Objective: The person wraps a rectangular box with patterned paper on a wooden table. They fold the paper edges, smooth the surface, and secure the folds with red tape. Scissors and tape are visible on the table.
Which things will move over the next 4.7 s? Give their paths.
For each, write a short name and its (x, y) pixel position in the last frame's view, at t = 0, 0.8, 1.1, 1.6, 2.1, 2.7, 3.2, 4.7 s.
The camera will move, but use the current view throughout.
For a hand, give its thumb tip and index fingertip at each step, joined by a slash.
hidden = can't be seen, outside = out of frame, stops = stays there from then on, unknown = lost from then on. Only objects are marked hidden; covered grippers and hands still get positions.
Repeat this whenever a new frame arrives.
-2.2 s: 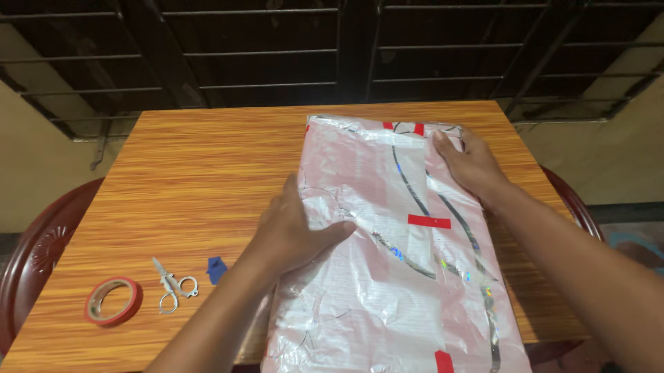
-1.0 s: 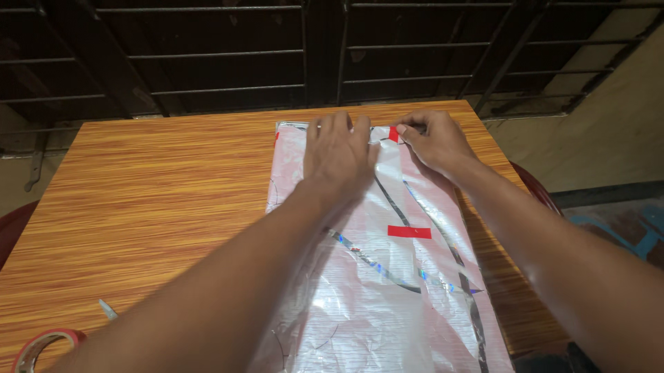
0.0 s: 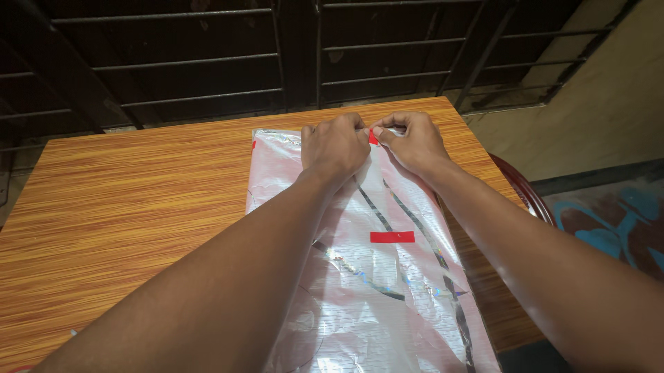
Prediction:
box wrapped in pink patterned paper: (353, 254) (353, 254) (353, 254) (353, 254) (360, 247) (351, 218) (343, 206) (335, 189)
left hand: (364, 135)/(361, 132) (358, 137)/(349, 130) (384, 158)/(364, 118) (434, 214)/(399, 162) outside/(438, 257) (443, 333)/(430, 232) (439, 330)/(395, 212) (389, 319)/(348, 257)
right hand: (375, 132)/(376, 130) (379, 132)/(390, 113) (398, 139)/(412, 116) (401, 142)/(390, 136) (389, 132)/(375, 131) (398, 152)/(383, 141) (441, 210)/(423, 188) (421, 307)/(440, 227)

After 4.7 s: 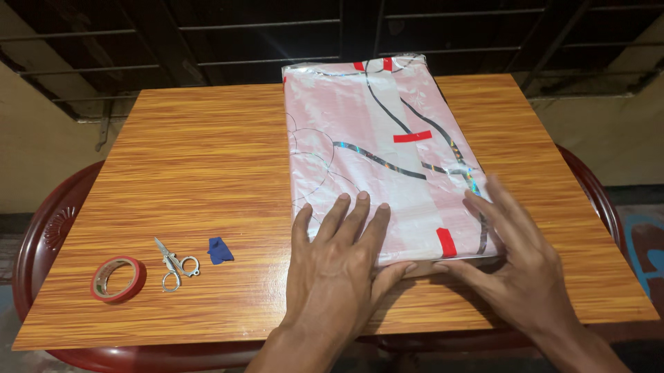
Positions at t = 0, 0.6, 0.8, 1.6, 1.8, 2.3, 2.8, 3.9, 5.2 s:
left hand: (408, 266)/(379, 207) (346, 272)/(341, 230) (319, 275)/(296, 223) (315, 279)/(277, 219) (320, 267)/(275, 203) (284, 107)/(292, 122) (321, 101)/(307, 92) (295, 136)/(287, 124) (294, 134)/(282, 121)
right hand: (443, 269)/(475, 194) (517, 251)/(523, 238) (497, 256)/(521, 222) (351, 292)/(333, 224) (323, 286)/(290, 196) (330, 282)/(293, 192) (332, 275)/(291, 202) (430, 97)/(434, 93) (442, 129)/(448, 125)

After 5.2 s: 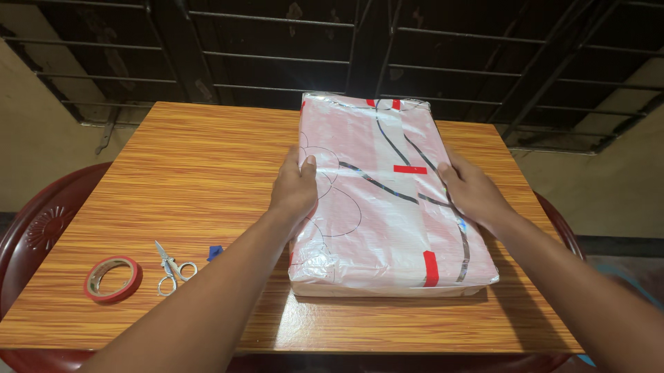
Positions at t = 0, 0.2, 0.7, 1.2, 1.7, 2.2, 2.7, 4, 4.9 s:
box wrapped in pink patterned paper: (378, 181) (376, 182) (374, 189) (360, 190) (363, 188) (364, 176) (364, 174) (369, 171) (370, 171)
left hand: (310, 157)/(297, 144) (318, 174)/(304, 152) (327, 232)/(300, 207) (460, 296)/(400, 290) (295, 200)/(302, 210) (263, 179)/(253, 170) (267, 188)/(251, 176) (254, 221)/(233, 225) (241, 209)/(236, 217)
right hand: (442, 166)/(445, 163) (467, 218)/(468, 233) (505, 259)/(484, 266) (489, 173)/(472, 174) (445, 244)/(460, 218) (474, 210)/(476, 196) (447, 266)/(481, 234) (503, 248)/(516, 232) (508, 251)/(526, 241)

